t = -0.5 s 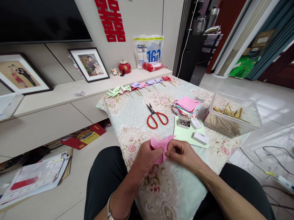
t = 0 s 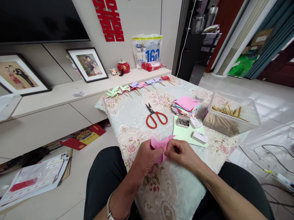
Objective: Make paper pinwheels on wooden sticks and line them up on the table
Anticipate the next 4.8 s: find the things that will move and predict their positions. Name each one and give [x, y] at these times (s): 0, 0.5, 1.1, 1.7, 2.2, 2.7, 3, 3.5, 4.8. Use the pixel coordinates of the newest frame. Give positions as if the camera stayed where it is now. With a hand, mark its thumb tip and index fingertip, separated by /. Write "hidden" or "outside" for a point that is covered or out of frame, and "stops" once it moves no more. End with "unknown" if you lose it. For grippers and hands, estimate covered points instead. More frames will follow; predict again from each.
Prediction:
pink paper pinwheel: [162, 147] [162, 147] [162, 152] [167, 152] [166, 151] [167, 151] [168, 148] [166, 145] [157, 146]
left hand: [163, 150]/[162, 151] [164, 150]/[164, 151] [159, 154]/[158, 155] [160, 155]/[160, 156] [164, 151]/[160, 154] [164, 152]/[163, 153] [166, 146]/[166, 148] [171, 145]/[169, 144] [160, 144]/[160, 146]
right hand: [165, 153]/[171, 155] [165, 153]/[170, 156] [179, 138]/[174, 130] [168, 154]/[161, 132] [171, 153]/[161, 133] [171, 153]/[162, 134] [170, 148]/[166, 129] [168, 145]/[168, 128] [168, 151]/[165, 154]

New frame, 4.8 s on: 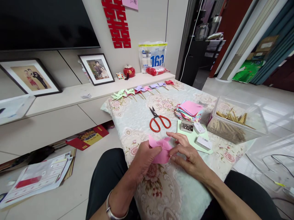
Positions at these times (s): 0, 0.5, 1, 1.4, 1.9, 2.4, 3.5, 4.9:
pink paper pinwheel: [161, 150] [164, 151] [164, 152] [164, 153] [164, 155] [165, 155] [162, 146] [162, 129]
left hand: [164, 148]/[164, 150] [166, 152]/[165, 153] [167, 153]/[167, 153] [167, 153]/[167, 155] [168, 154]/[168, 154] [170, 155]/[167, 157] [166, 145]/[166, 146] [163, 128]/[161, 128]
right hand: [172, 155]/[169, 158] [172, 154]/[171, 158] [171, 155]/[171, 158] [169, 154]/[171, 159] [170, 155]/[173, 159] [171, 156]/[173, 160] [175, 142]/[174, 134] [188, 124]/[185, 127]

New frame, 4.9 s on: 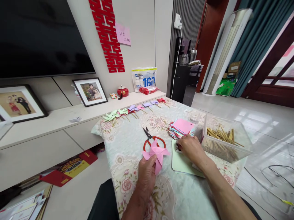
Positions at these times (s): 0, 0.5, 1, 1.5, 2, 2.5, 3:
small metal thumbtack: hidden hidden hidden [171, 144] [167, 152] [165, 152] [160, 156]
left hand: [158, 154]/[156, 153] [158, 149]/[156, 148] [157, 149]/[155, 148] [161, 151]/[161, 149] [164, 153]/[164, 151] [158, 150]/[157, 151] [160, 151]/[160, 151]
right hand: [182, 144]/[180, 147] [183, 144]/[182, 146] [185, 142]/[184, 146] [173, 144]/[172, 147] [169, 150]/[168, 153] [166, 151]/[166, 154] [163, 154]/[160, 158]

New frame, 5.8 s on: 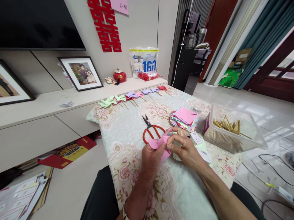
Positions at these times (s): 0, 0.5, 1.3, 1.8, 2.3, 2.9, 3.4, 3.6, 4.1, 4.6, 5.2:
left hand: [165, 144]/[164, 144] [165, 144]/[164, 145] [165, 144]/[164, 141] [165, 145]/[163, 144] [166, 145]/[164, 143] [166, 146]/[163, 143] [167, 144]/[166, 142] [167, 144]/[166, 142] [166, 144]/[163, 140] [165, 143]/[164, 140] [162, 141]/[159, 138]
right hand: [166, 143]/[168, 148] [166, 143]/[167, 146] [165, 143]/[165, 134] [165, 143]/[165, 137] [165, 143]/[165, 136] [166, 143]/[164, 136] [167, 143]/[165, 144] [166, 144]/[167, 147] [166, 143]/[170, 149] [167, 141]/[166, 143] [212, 115]/[209, 115]

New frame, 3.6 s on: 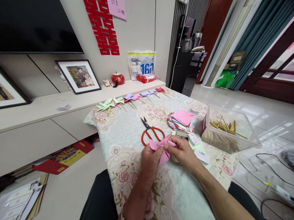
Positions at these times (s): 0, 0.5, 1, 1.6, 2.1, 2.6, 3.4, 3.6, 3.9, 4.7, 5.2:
pink paper pinwheel: [162, 147] [162, 147] [160, 145] [156, 144] [156, 140] [155, 140] [159, 145] [164, 146] [164, 147] [171, 191] [175, 198]
wooden stick: hidden hidden hidden hidden hidden hidden [168, 169] [170, 171] [172, 172] [160, 156] [149, 159]
left hand: [165, 145]/[164, 143] [165, 146]/[162, 141] [163, 145]/[162, 142] [160, 143]/[157, 140] [158, 141]/[155, 138] [157, 141]/[155, 140] [163, 145]/[161, 142] [166, 147]/[163, 143] [166, 148]/[163, 143] [142, 144]/[150, 145] [150, 147]/[151, 145]
right hand: [165, 145]/[165, 149] [164, 145]/[168, 150] [165, 142]/[165, 145] [208, 116]/[206, 116] [217, 118]/[220, 122] unknown

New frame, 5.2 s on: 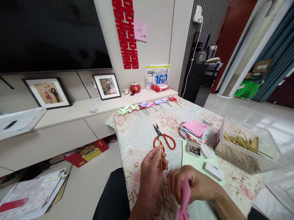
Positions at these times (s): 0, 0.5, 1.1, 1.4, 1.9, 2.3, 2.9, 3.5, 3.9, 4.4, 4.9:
pink paper pinwheel: [185, 200] [192, 173] [196, 173] [199, 174] [198, 174] [196, 173] [196, 174] stops
wooden stick: [161, 162] [177, 163] [187, 170] [189, 171] [187, 170] [186, 170] [187, 170] [185, 169] stops
left hand: [163, 151]/[163, 150] [177, 167]/[177, 159] [187, 176]/[190, 165] [186, 178]/[191, 166] [184, 177]/[189, 166] [181, 180]/[189, 165] [182, 179]/[190, 166] [181, 179]/[187, 166] stops
right hand: [181, 206]/[181, 204] [189, 171]/[189, 168] [191, 167]/[193, 168] [203, 172]/[196, 168] [200, 170]/[194, 168] [190, 167]/[193, 168] stops

